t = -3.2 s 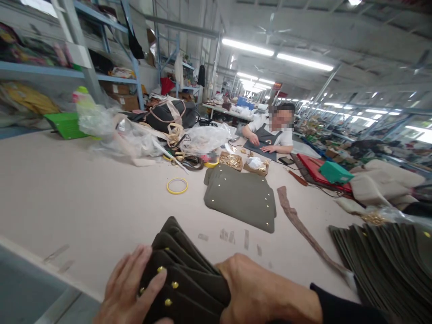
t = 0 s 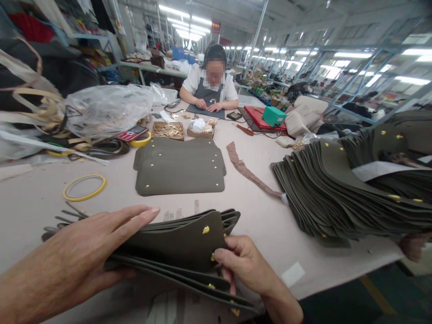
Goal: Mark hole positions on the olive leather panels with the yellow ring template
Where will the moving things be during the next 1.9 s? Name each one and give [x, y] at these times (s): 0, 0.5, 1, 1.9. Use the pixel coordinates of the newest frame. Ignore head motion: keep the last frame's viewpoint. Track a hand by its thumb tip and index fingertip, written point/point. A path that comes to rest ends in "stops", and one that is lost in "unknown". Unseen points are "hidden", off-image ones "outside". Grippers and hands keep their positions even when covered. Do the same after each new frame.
right hand: [215, 258]/[217, 269] [214, 257]/[221, 276] [270, 254]/[258, 223] [223, 237]/[218, 244]

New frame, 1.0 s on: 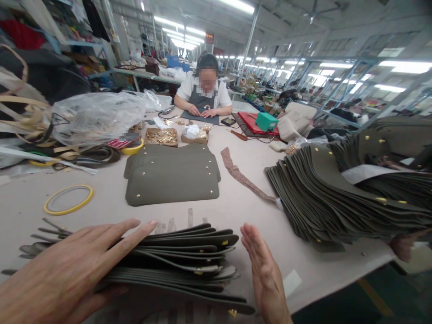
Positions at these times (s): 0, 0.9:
right hand: [266, 264]/[253, 231] [216, 249]/[211, 257]

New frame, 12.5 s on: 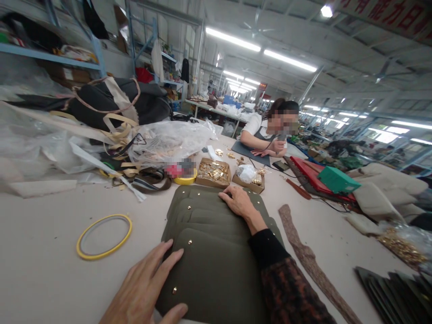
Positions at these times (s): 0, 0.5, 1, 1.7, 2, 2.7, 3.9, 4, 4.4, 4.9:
overlapping olive leather panels with gold studs: [216, 254] [215, 252] [214, 257] [215, 269] [220, 271] [224, 276] [222, 292] [224, 290] [216, 274] [216, 274]
thin yellow tape ring: [105, 237] [105, 237] [105, 237] [105, 237] [105, 237] [105, 237] [103, 237] [103, 237] outside hidden
left hand: [175, 298]/[178, 254] [174, 298]/[178, 254] [179, 298]/[175, 247] [183, 301]/[177, 244] [184, 291]/[171, 238] [188, 292]/[175, 239] [107, 260]/[110, 255] [104, 260]/[108, 260] unknown
right hand: [220, 193]/[223, 195] [217, 196]/[218, 197] [219, 192]/[224, 190] [212, 203]/[216, 193] [270, 209]/[269, 198] [281, 224]/[276, 213] outside outside outside unknown

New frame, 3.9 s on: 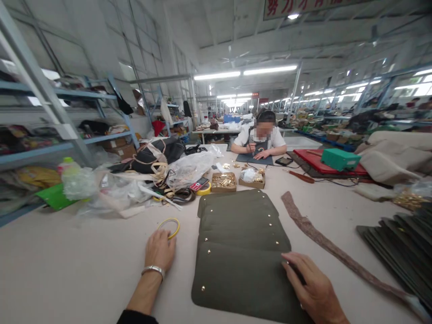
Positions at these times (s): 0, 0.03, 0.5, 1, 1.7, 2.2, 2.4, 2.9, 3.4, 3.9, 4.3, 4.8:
thin yellow tape ring: [168, 229] [168, 229] [221, 254] outside outside outside [268, 319] [257, 286] [258, 285] [258, 285] [257, 281] [264, 300]
left hand: [174, 237]/[174, 237] [172, 237]/[174, 239] [212, 278]/[220, 284] outside outside outside outside [275, 311]/[281, 319] [276, 315]/outside [270, 313]/[281, 323] [270, 307]/[280, 314] [282, 316]/[281, 283]
right hand: [288, 269]/[282, 259] [289, 267]/[284, 258] [298, 267]/[289, 264] outside outside outside outside [311, 302]/[314, 312] [307, 302]/[304, 308] [311, 310]/[311, 321] [309, 304]/[304, 312] [307, 321]/[293, 309]

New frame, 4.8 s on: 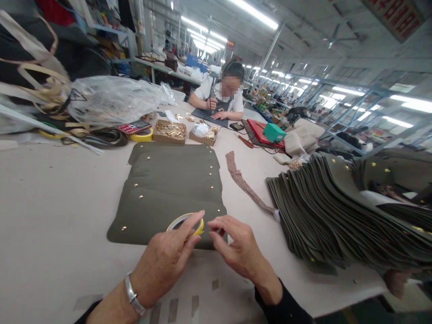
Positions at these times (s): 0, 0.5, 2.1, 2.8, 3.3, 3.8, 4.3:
thin yellow tape ring: [185, 228] [190, 230] [190, 216] [182, 227] [180, 226] [188, 208] [188, 210]
left hand: [197, 235]/[203, 213] [202, 239]/[207, 240] [195, 232]/[201, 236] [191, 235]/[200, 217] [191, 238]/[202, 226] [202, 221]/[205, 230] [197, 227]/[201, 230]
right hand: [216, 234]/[208, 229] [217, 240]/[210, 244] [220, 212]/[217, 215] [214, 227]/[206, 225] [207, 233]/[200, 239] [216, 212]/[213, 215] [218, 206]/[217, 209]

